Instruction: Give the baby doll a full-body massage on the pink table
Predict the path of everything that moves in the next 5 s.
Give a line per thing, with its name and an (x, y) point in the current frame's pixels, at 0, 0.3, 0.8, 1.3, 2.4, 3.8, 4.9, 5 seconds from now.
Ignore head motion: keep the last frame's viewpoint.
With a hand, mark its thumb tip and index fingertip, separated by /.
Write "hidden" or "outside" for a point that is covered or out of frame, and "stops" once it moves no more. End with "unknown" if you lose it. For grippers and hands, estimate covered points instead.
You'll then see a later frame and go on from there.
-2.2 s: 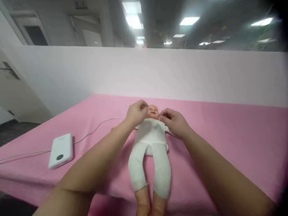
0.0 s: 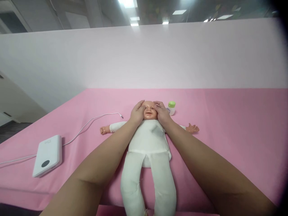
baby doll in white outfit: (148, 145) (148, 151) (148, 154) (149, 156) stops
left hand: (145, 106)/(145, 101) (145, 107)/(143, 104) (144, 108)/(143, 105) (145, 109)/(143, 105) (146, 109)/(144, 106) (146, 114)/(145, 104) (148, 108)/(145, 104) (147, 107)/(145, 104)
right hand: (155, 106)/(154, 103) (152, 108)/(152, 106) stops

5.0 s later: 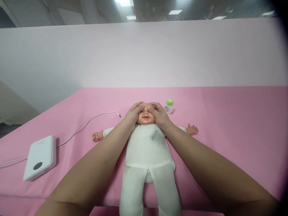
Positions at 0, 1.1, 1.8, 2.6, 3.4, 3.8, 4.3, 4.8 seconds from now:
baby doll in white outfit: (147, 155) (148, 155) (148, 155) (148, 154) (147, 154) (147, 152) (146, 147) (145, 146)
left hand: (145, 105)/(143, 102) (144, 105)/(143, 103) (146, 108)/(143, 102) (145, 107)/(142, 103) (146, 117)/(138, 101) (144, 115)/(138, 102) (145, 111)/(142, 106) (145, 111)/(142, 107)
right hand: (149, 107)/(150, 104) (150, 106)/(150, 104) (148, 109)/(150, 104) (148, 109)/(150, 104) (149, 109)/(150, 101) (145, 120)/(153, 101) (146, 112)/(150, 101) (145, 112)/(151, 101)

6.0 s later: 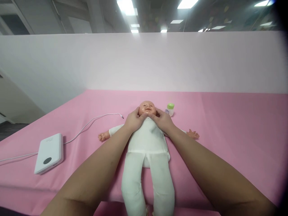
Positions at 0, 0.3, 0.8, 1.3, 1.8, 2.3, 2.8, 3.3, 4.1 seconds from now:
left hand: (147, 113)/(144, 110) (145, 112)/(144, 108) (148, 114)/(144, 111) (141, 110)/(141, 107) (147, 113)/(144, 110) (143, 109)/(143, 109) (147, 114)/(144, 110) (142, 109)/(142, 108) (142, 110)/(144, 109)
right hand: (149, 113)/(150, 110) (152, 111)/(151, 108) (148, 115)/(151, 109) (153, 110)/(151, 108) (149, 114)/(151, 109) (154, 110)/(151, 108) (149, 114)/(151, 109) (153, 111)/(152, 109) (152, 111)/(150, 109)

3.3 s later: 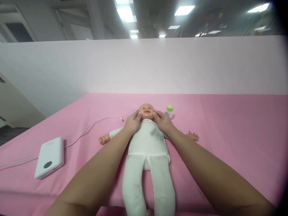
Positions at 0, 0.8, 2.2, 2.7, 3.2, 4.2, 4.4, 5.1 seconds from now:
left hand: (142, 112)/(142, 111) (142, 113)/(144, 112) (138, 107)/(138, 107) (168, 99)/(168, 106) (167, 97)/(171, 104) (115, 111)/(133, 112) (122, 111)/(139, 114) (123, 111)/(140, 113)
right hand: (152, 114)/(152, 112) (152, 114)/(150, 112) (156, 111)/(155, 111) (167, 115)/(168, 103) (167, 113)/(166, 104) (124, 151)/(122, 129) (124, 150)/(125, 126) (125, 149)/(127, 123)

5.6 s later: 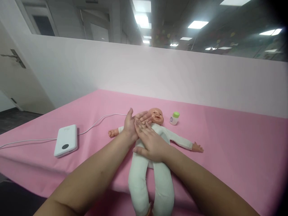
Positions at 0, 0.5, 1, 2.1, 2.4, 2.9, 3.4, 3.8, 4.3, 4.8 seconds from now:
left hand: (133, 108)/(147, 112) (148, 117)/(150, 122) (148, 119)/(150, 122) (149, 126)/(150, 126) (148, 127)/(150, 128) (148, 126)/(151, 127) (163, 154)/(171, 155) (154, 131)/(158, 128) (149, 125)/(151, 125) (148, 126)/(152, 124)
right hand: (133, 149)/(134, 123) (156, 147)/(146, 137) (155, 149)/(150, 131) (163, 133)/(157, 128) (154, 164)/(142, 152) (155, 146)/(150, 132) (163, 129)/(157, 128) (163, 129)/(157, 126) (151, 169)/(141, 152) (158, 140)/(155, 127)

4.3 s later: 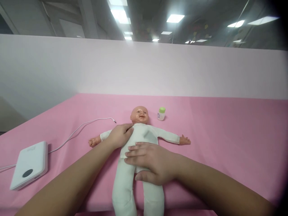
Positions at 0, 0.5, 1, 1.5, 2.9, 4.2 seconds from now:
baby doll in white outfit: (139, 152) (139, 153) (139, 152) (140, 151) (140, 144) (141, 144)
left hand: (134, 128)/(137, 127) (132, 129)/(137, 125) (145, 148)/(152, 144) (125, 134)/(130, 131) (110, 123)/(105, 117) unknown
right hand: (135, 182)/(124, 162) (144, 143)/(141, 129) (148, 136)/(145, 125) (157, 139)/(152, 131) (173, 133)/(175, 130) (171, 125)/(170, 125)

